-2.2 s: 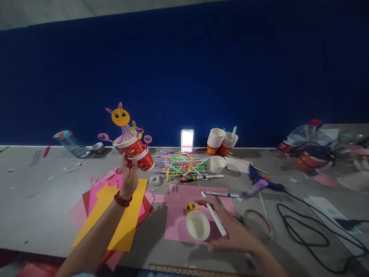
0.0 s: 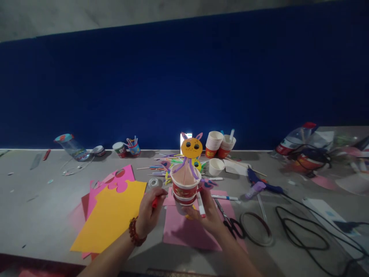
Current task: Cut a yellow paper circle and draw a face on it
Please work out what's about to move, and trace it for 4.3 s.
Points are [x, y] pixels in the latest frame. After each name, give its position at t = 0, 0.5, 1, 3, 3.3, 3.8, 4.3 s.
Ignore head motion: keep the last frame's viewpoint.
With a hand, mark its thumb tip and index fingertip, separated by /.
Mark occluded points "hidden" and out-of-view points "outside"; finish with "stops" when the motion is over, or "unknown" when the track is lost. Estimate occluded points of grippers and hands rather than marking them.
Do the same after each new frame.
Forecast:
stacked red paper cup craft with yellow animal face: [186, 178] [185, 179] [176, 186] [137, 147] stops
white paper cup: [184, 208] [185, 207] [182, 207] [142, 160] stops
white marker with red end: [201, 205] [200, 204] [192, 206] [204, 207] [210, 211] [217, 223] [207, 214]
left hand: [164, 196]/[165, 195] [174, 194]/[167, 199] [173, 192]/[165, 197] unknown
right hand: [186, 205]/[193, 182] [185, 205]/[192, 183] [179, 210]/[187, 187] [191, 210]/[198, 193] [201, 207]/[203, 194] [209, 215]/[203, 213] [199, 209]/[200, 215]

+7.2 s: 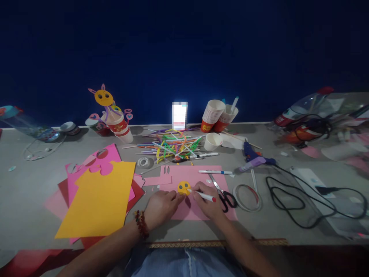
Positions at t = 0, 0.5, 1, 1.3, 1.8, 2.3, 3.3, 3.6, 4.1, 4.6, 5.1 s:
white marker with red end: [204, 195] [204, 195] [204, 195] [205, 195] [203, 195] [200, 193] [197, 195] [199, 195] [197, 195] [201, 195] [213, 192]
left hand: [176, 200]/[182, 197] [176, 199]/[182, 196] [176, 200]/[182, 196] [176, 200]/[182, 197] [176, 199]/[182, 197] [178, 199]/[179, 198] [178, 199]/[178, 198] [178, 199]/[178, 199] [177, 199]/[178, 199] [177, 199]/[179, 198] [173, 194]/[178, 189]
right hand: [195, 191]/[195, 196] [196, 190]/[196, 196] [195, 190]/[196, 196] [195, 190]/[195, 195] [194, 191]/[194, 195] [191, 190]/[192, 195] [189, 192]/[190, 197] [190, 191]/[191, 196] [190, 191]/[192, 197] [192, 190]/[193, 196] [201, 187]/[203, 191]

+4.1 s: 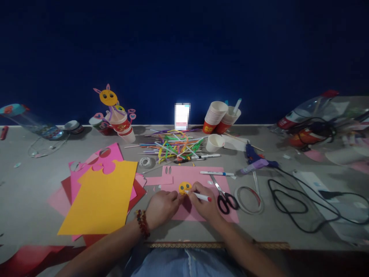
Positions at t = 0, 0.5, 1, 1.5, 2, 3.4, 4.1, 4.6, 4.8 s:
white marker with red end: [199, 195] [202, 195] [215, 193] [206, 215] [207, 215] [205, 230] [218, 193] [219, 159] [217, 162]
red marker cap: hidden hidden hidden [176, 210] [180, 212] [184, 212] [201, 178] hidden hidden
left hand: [178, 199]/[179, 199] [178, 200]/[180, 199] [175, 194]/[179, 189] [178, 192]/[179, 189] [182, 194]/[184, 184] [182, 204]/[188, 192] [176, 199]/[180, 187] [176, 199]/[185, 195] [176, 197]/[184, 193]
right hand: [192, 192]/[193, 198] [193, 191]/[195, 197] [203, 187]/[204, 192] [197, 212]/[196, 217] [200, 209]/[197, 215] [194, 221]/[190, 225] [211, 190]/[206, 186] [211, 164]/[208, 164] [198, 159]/[198, 161]

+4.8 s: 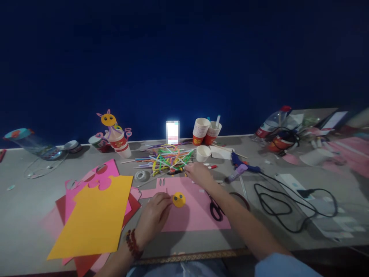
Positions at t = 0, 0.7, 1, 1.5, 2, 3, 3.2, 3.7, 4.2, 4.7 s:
white marker with black tip: hidden hidden hidden [199, 197] [245, 202] [192, 200] stops
left hand: [169, 206]/[177, 202] [168, 206]/[175, 203] [167, 201]/[171, 189] [175, 204]/[174, 204] [168, 219]/[165, 238] [174, 219]/[176, 217] stops
right hand: [190, 169]/[190, 171] [197, 165]/[196, 166] [191, 172]/[189, 170] [188, 192]/[192, 197] [216, 192]/[217, 203] [184, 198]/[185, 203] stops

